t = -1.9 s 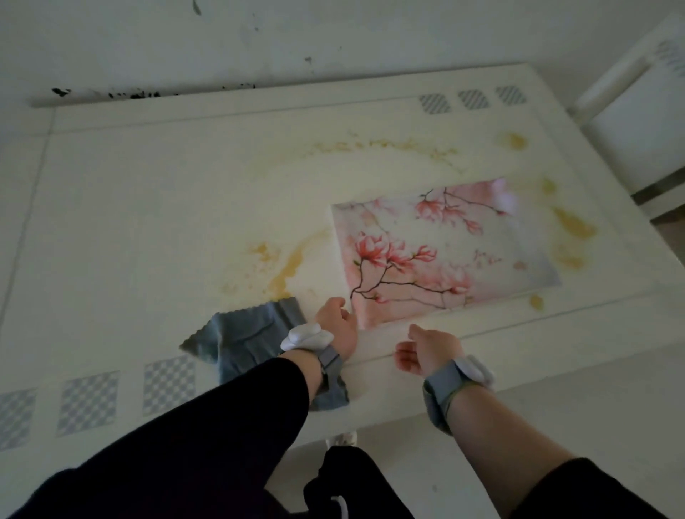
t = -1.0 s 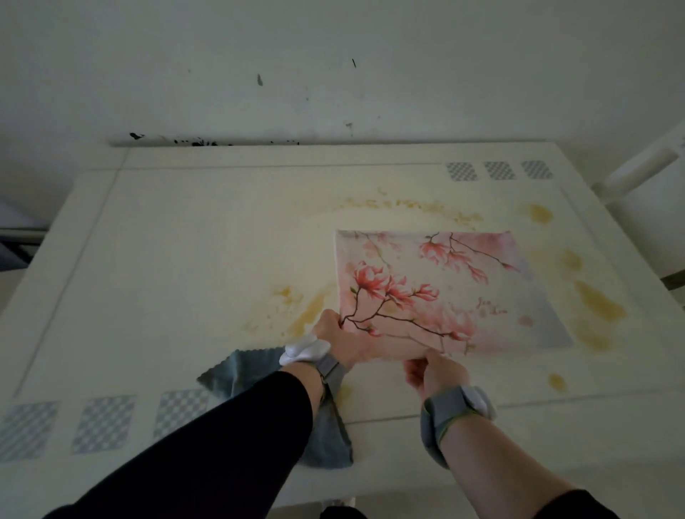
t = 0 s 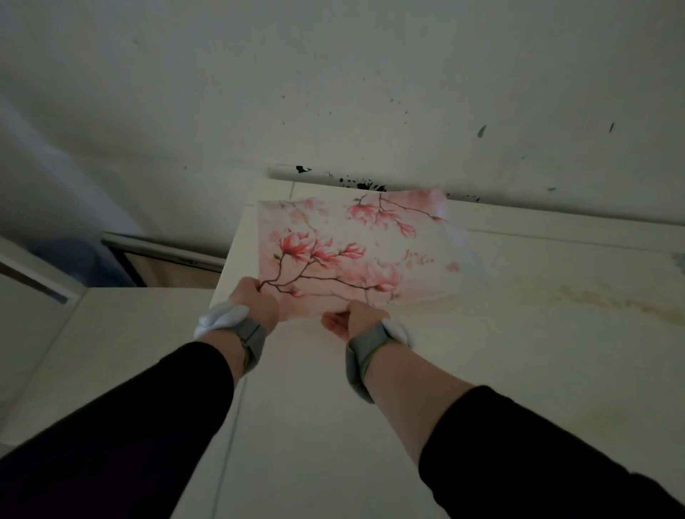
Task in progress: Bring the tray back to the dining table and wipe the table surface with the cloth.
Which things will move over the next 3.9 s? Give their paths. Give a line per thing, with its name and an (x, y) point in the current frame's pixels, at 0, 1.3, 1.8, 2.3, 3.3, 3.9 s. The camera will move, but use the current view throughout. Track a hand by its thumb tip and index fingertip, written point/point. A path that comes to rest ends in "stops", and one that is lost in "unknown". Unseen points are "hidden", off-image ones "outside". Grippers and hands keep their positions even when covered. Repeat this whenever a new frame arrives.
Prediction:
pink floral tray: (359, 253) (345, 230) stops
left hand: (265, 293)/(265, 296) (314, 335)/(310, 302) outside/(399, 480) outside outside outside
right hand: (345, 309)/(335, 312) (377, 355)/(375, 366) outside outside outside outside

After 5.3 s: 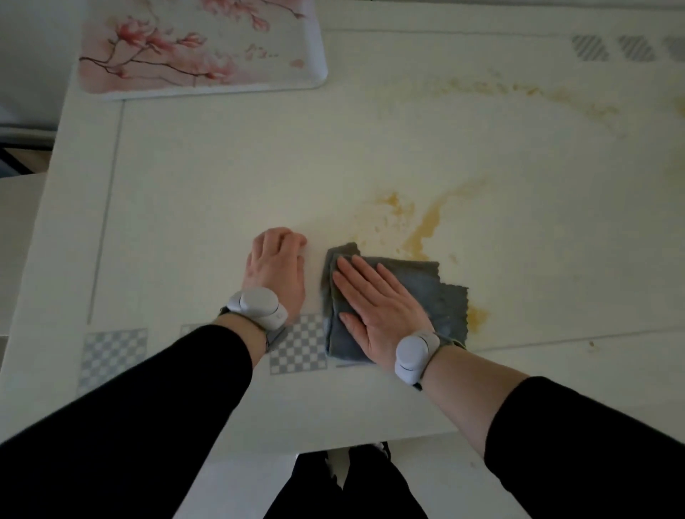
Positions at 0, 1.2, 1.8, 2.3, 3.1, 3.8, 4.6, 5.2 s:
gray cleaning cloth: (392, 304) (403, 131) (429, 99) (401, 56) (403, 32) (519, 43) (496, 87) (470, 97)
left hand: (296, 257)/(298, 243) (335, 138)/(332, 142) (355, 111)/(357, 104) (357, 97)/(352, 80) (379, 82)/(378, 81) (383, 75)/(379, 78) stops
right hand: (341, 309)/(339, 271) (361, 144)/(351, 115) (395, 112)/(391, 87) (366, 66)/(360, 43) (373, 34)/(368, 17) (490, 36)/(495, 19) (464, 79)/(476, 60) (433, 109)/(427, 90)

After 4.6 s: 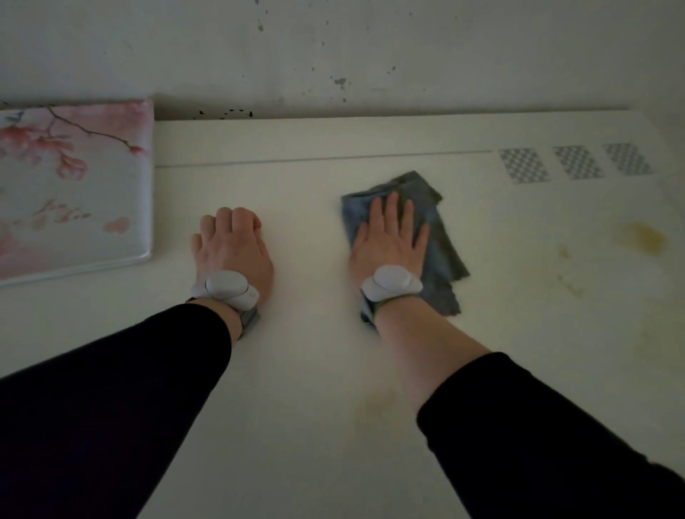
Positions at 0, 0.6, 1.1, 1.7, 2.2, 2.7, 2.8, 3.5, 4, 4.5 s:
gray cleaning cloth: (405, 242) (360, 271) (499, 253) (543, 368) (368, 389) (396, 403) (403, 367) (271, 252) (269, 319) (371, 458)
left hand: (253, 231)/(250, 229) (250, 231)/(248, 227) (249, 228)/(247, 227) (248, 397)/(244, 394) (221, 425)/(222, 424) (218, 421)/(218, 425) (217, 420)/(217, 425) (221, 422)/(222, 428) (214, 427)/(214, 425) (248, 470)/(241, 466)
right hand: (366, 224)/(382, 194) (317, 281)/(312, 247) (457, 248)/(460, 218) (497, 342)/(518, 311) (312, 378)/(338, 331) (346, 413)/(354, 360) (355, 370)/(365, 324) (227, 262)/(231, 223) (219, 342)/(218, 299) (316, 487)/(316, 422)

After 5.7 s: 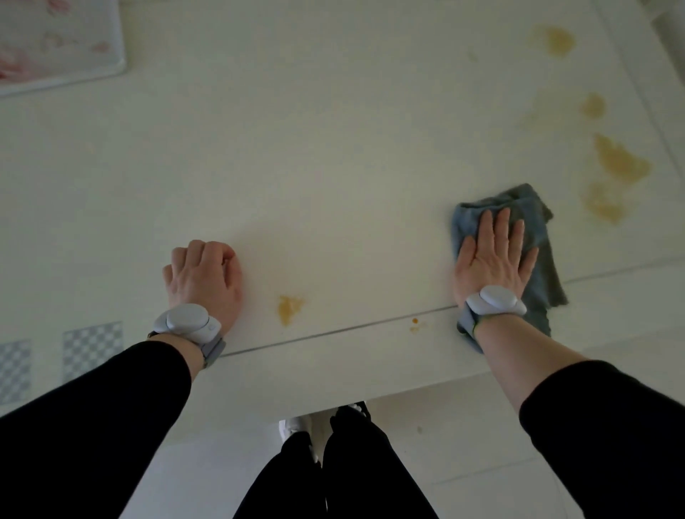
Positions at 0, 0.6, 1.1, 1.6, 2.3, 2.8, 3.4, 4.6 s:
gray cleaning cloth: (507, 259) (372, 299) (249, 292) (202, 327) (285, 341) (453, 301) (615, 263) outside
left hand: (229, 261)/(226, 260) (188, 294)/(186, 294) (177, 294)/(179, 294) (112, 362)/(114, 364) (203, 366)/(203, 366) (375, 314)/(370, 313) (496, 264)/(486, 266) (521, 240)/(511, 242)
right hand: (471, 238)/(492, 213) (333, 281)/(360, 251) (205, 307)/(209, 266) (153, 352)/(157, 307) (239, 376)/(230, 335) (413, 322)/(398, 287) (575, 271)/(566, 239) (677, 240)/outside

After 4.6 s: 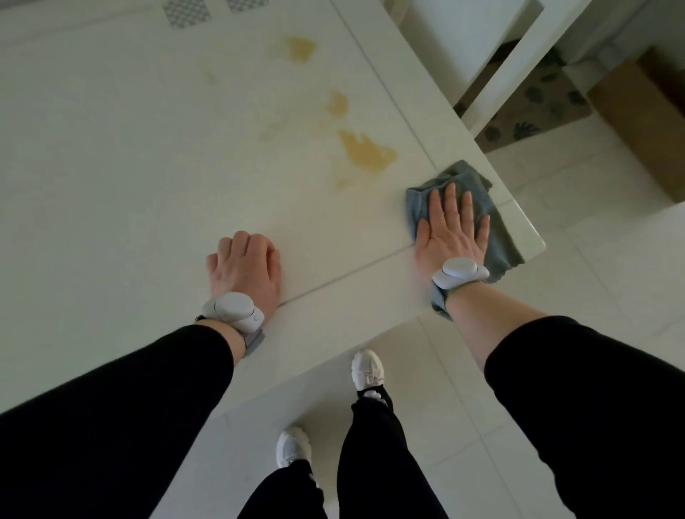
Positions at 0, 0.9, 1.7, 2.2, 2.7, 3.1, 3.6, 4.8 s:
gray cleaning cloth: (462, 225) (414, 148) (388, 165) (402, 200) (305, 166) (266, 117) (302, 83) (289, 42)
left hand: (269, 254)/(263, 258) (280, 219)/(274, 221) (278, 216)/(273, 222) (278, 215)/(275, 222) (259, 207)/(258, 212) (209, 156)/(206, 164) (201, 112)/(198, 119) (203, 113)/(201, 121)
right hand: (423, 219)/(436, 190) (382, 139)/(381, 120) (357, 181)/(349, 153) (365, 210)/(363, 178) (273, 199)/(254, 178) (241, 146)/(220, 129) (275, 108)/(262, 92) (260, 42)/(260, 24)

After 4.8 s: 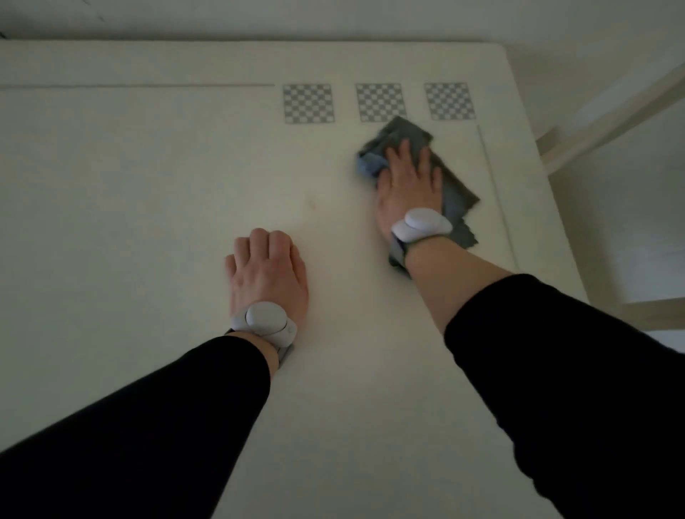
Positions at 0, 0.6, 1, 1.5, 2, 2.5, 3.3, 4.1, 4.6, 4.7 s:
gray cleaning cloth: (417, 180) (352, 224) (468, 248) (501, 172) (453, 111) (312, 88) (341, 201) (371, 424) outside outside
left hand: (288, 251)/(281, 256) (288, 251)/(280, 256) (285, 255)/(276, 258) (291, 201)/(284, 206) (292, 200)/(285, 206) (291, 197)/(286, 205) (291, 248)/(281, 255) (280, 447)/(266, 442) outside outside
right hand: (383, 172)/(390, 146) (311, 240)/(300, 209) (431, 249)/(430, 214) (466, 159)/(486, 131) (420, 97)/(437, 74) (276, 94)/(267, 66) (304, 218)/(285, 190) (322, 452)/(302, 406) outside/(292, 518) outside

